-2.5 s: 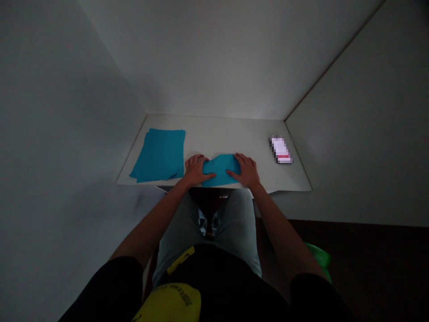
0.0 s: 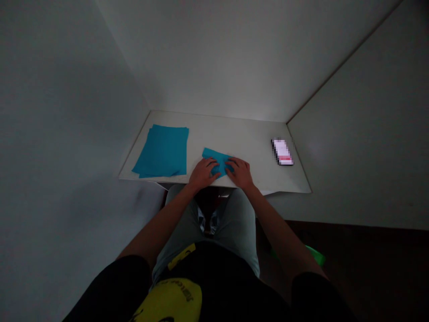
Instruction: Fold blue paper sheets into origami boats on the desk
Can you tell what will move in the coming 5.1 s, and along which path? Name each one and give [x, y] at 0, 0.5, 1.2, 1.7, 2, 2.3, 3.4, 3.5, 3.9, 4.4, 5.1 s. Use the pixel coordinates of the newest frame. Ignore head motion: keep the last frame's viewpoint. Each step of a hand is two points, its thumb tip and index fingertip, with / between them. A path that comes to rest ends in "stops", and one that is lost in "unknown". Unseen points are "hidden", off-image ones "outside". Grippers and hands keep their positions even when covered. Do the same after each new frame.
blue origami paper sheet: [219, 163] [221, 178] [217, 175] [218, 176] [218, 172] [218, 174] [217, 179] [217, 181] [218, 186] [217, 184] [220, 177]
left hand: [219, 173]/[219, 165] [214, 169]/[220, 173] [210, 190]/[211, 178] [207, 176]/[211, 170] [214, 182]/[220, 178] [213, 189]/[213, 173] [203, 178]/[205, 171] [201, 185]/[205, 175] [199, 185]/[203, 182] [200, 183]/[198, 173] [205, 172]/[204, 170]
right hand: [227, 168]/[225, 162] [227, 182]/[227, 170] [228, 187]/[225, 175] [231, 175]/[228, 167] [226, 177]/[220, 169] [222, 190]/[224, 172] [233, 181]/[227, 174] [233, 187]/[229, 178] [237, 188]/[233, 186] [231, 188]/[230, 171] [236, 174]/[237, 173]

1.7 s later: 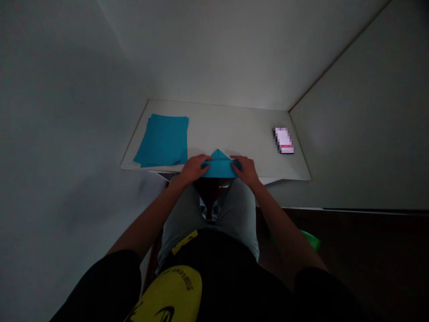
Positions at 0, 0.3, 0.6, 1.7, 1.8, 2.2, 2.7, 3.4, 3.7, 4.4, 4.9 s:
blue origami paper sheet: [219, 165] [220, 161] [220, 163] [219, 168] [219, 170] [220, 174] [219, 173] [222, 166] [224, 165] [225, 151] [224, 151]
left hand: [209, 165]/[212, 160] [216, 171]/[222, 167] [215, 178]/[215, 162] [204, 167]/[207, 160] [203, 174]/[207, 165] [200, 174]/[205, 172] [201, 173]/[200, 163] [206, 161]/[205, 159] [202, 161]/[208, 159] [210, 155]/[207, 153] [211, 159]/[208, 155]
right hand: [232, 164]/[230, 157] [228, 166]/[221, 159] [223, 178]/[225, 161] [235, 170]/[228, 164] [235, 175]/[230, 167] [238, 177]/[235, 174] [232, 176]/[231, 160] [237, 163]/[238, 162] [243, 161]/[239, 160] [241, 157]/[244, 156] [238, 160]/[239, 155]

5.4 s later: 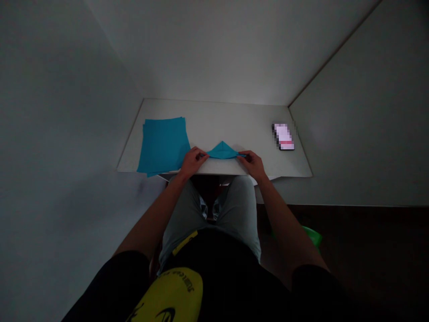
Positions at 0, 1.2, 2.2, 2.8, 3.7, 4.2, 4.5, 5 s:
blue origami paper sheet: [223, 151] [214, 154] [220, 163] [225, 158] [226, 160] [223, 150] [220, 153] [221, 155]
left hand: [208, 156]/[206, 156] [209, 162]/[210, 148] [214, 173]/[221, 160] [215, 156]/[218, 153] [223, 175]/[223, 161] [219, 152]/[217, 157] [216, 149]/[215, 151] [215, 152]/[217, 151]
right hand: [237, 157]/[238, 154] [219, 164]/[214, 153] [231, 169]/[223, 160] [233, 157]/[231, 155] [235, 166]/[233, 156] [240, 153]/[235, 150] [224, 157]/[220, 156] [226, 158]/[223, 155]

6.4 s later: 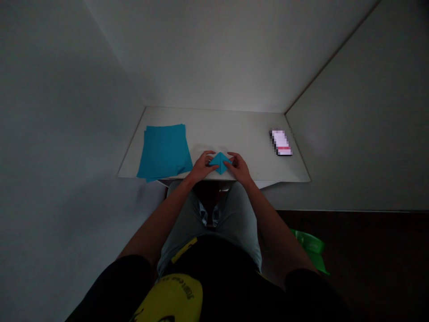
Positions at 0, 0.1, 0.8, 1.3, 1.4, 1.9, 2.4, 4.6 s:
blue origami paper sheet: [221, 163] [220, 164] [222, 163] [222, 154] [222, 154] [220, 163] [220, 161] [218, 171]
left hand: [219, 166]/[216, 155] [218, 163]/[218, 158] [217, 159]/[216, 160] [206, 150]/[204, 155] [207, 151]/[206, 155] [215, 158]/[214, 159] [201, 149]/[206, 163] unknown
right hand: [224, 162]/[225, 156] [223, 162]/[224, 163] [228, 159]/[228, 164] [237, 154]/[239, 160] [237, 154]/[239, 160] [225, 164]/[230, 165] [240, 153]/[234, 167] [231, 181]/[226, 179]

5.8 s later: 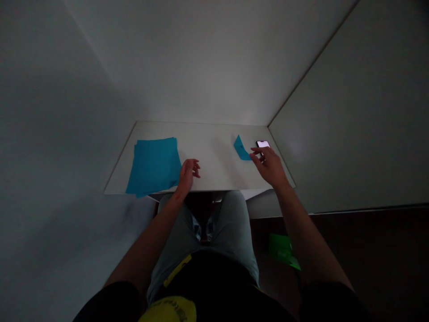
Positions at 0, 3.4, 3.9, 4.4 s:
blue origami paper sheet: [156, 165] [156, 165] [154, 164] [169, 168]
left hand: [193, 157]/[197, 161] [144, 186]/[140, 180] [173, 182]/[173, 182] [137, 127]/[134, 131]

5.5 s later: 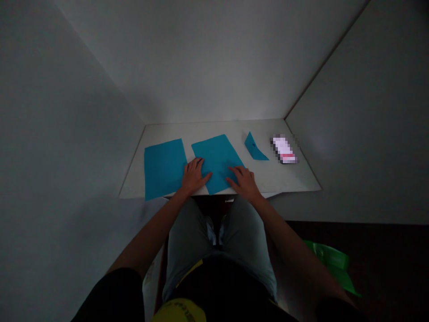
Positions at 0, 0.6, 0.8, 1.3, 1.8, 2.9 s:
blue origami paper sheet: [218, 163] [216, 167] [215, 167] [218, 169] [221, 176] [220, 177]
left hand: [210, 172]/[205, 160] [205, 172]/[202, 160] [203, 172]/[202, 163] [198, 160]/[198, 158] [216, 174]/[216, 163] [220, 188]/[218, 171]
right hand: [227, 178]/[228, 168] [231, 171]/[230, 157] [231, 171]/[230, 159] [239, 158]/[238, 156] [229, 168]/[228, 157] [228, 171]/[231, 168]

